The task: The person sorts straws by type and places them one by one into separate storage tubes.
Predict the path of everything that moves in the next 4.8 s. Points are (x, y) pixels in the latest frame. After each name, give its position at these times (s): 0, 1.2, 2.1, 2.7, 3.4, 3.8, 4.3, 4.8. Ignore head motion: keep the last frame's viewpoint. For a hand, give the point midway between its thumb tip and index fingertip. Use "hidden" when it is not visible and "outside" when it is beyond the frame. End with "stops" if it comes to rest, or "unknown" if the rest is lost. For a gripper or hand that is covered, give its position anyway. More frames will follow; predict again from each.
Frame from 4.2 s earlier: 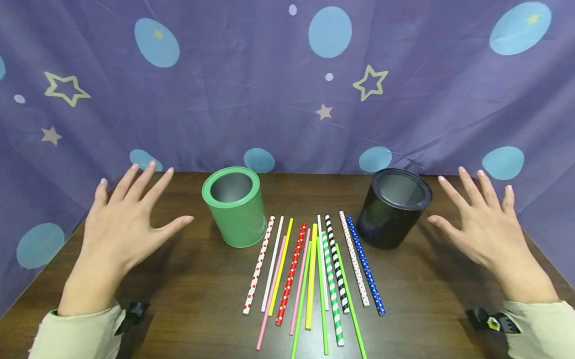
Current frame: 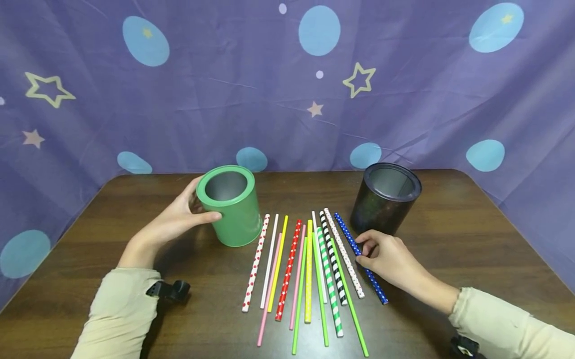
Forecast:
blue straw with white dots: (361, 258) (359, 240) (319, 214) (291, 180) (279, 146) (270, 138) (262, 154) (244, 181)
right hand: (350, 251) (350, 232) (312, 209) (284, 182) (269, 151) (258, 142) (249, 162) (248, 170)

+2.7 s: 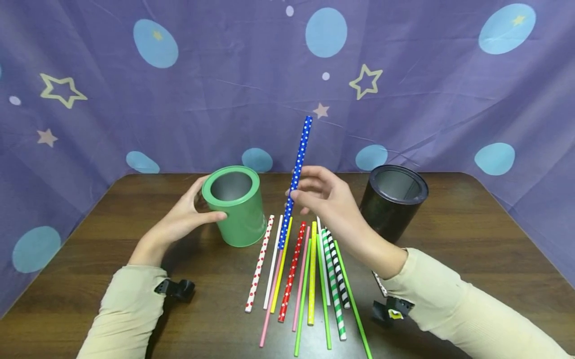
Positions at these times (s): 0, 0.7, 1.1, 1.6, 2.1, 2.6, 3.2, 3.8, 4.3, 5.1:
blue straw with white dots: (296, 182) (285, 147) (276, 138) (266, 155) (248, 181) stops
white straw with small red dots: (380, 284) (380, 284) (380, 284) (380, 284) (380, 284) (380, 284) (380, 284) (380, 284) (366, 251) (363, 256)
right hand: (288, 184) (274, 152) (264, 143) (255, 162) (253, 171) (273, 180) (331, 213) (360, 238) (364, 252) (361, 257)

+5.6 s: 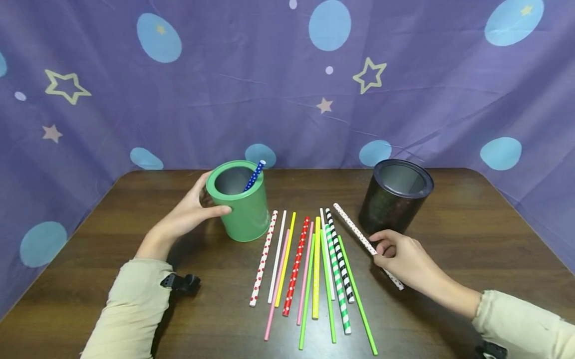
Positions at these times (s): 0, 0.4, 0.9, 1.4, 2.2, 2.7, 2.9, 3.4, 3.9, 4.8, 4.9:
white straw with small red dots: (367, 245) (360, 228) (330, 211) (305, 188) (295, 150) (285, 140) (279, 145) (273, 152) (270, 156) (274, 165) (273, 168)
right hand: (367, 249) (358, 233) (330, 220) (304, 206) (278, 170) (264, 159) (260, 161) (254, 171) (251, 172) (256, 175) (256, 175)

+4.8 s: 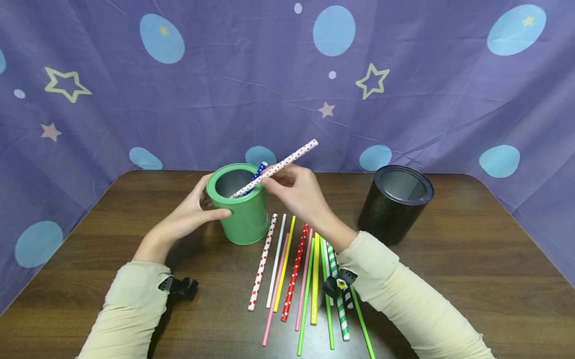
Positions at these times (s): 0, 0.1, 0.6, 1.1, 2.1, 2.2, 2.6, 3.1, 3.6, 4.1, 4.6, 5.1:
white straw with small red dots: (275, 169) (274, 171) (272, 173) (256, 180) stops
black and white striped straw: (349, 298) (349, 298) (349, 298) (349, 298) (349, 298) (349, 298) (349, 298) (340, 261) (341, 262) (338, 262) (340, 255) (330, 230)
right hand: (257, 178) (257, 179) (256, 178) (256, 178) (296, 217) (304, 223) (325, 238) (328, 249) (330, 251) (326, 250) (332, 242) (322, 219)

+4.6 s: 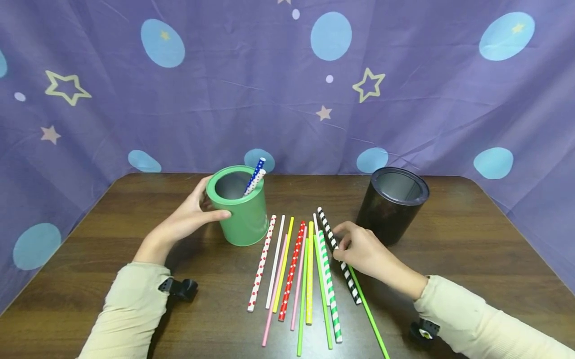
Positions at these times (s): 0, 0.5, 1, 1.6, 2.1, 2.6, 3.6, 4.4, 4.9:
black and white striped straw: (339, 255) (328, 230) (304, 206) (294, 185) (303, 167) (296, 173) (241, 190) stops
right hand: (330, 243) (320, 221) (298, 197) (287, 182) (293, 170) (283, 175) (275, 182) (286, 182) (304, 224)

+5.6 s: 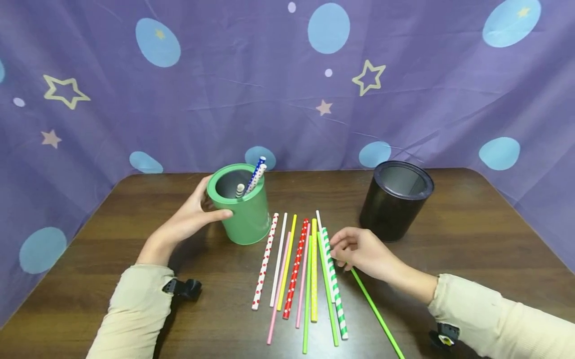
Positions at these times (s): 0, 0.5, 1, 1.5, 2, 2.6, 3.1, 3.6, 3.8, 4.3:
green and white striped straw: (334, 282) (332, 283) (333, 286) (343, 283) (344, 277) (328, 252) (311, 224) (300, 178) (296, 164) (282, 159)
right hand: (326, 251) (319, 254) (320, 254) (322, 252) (323, 243) (318, 215) (317, 193) (316, 161) (314, 151) (292, 149)

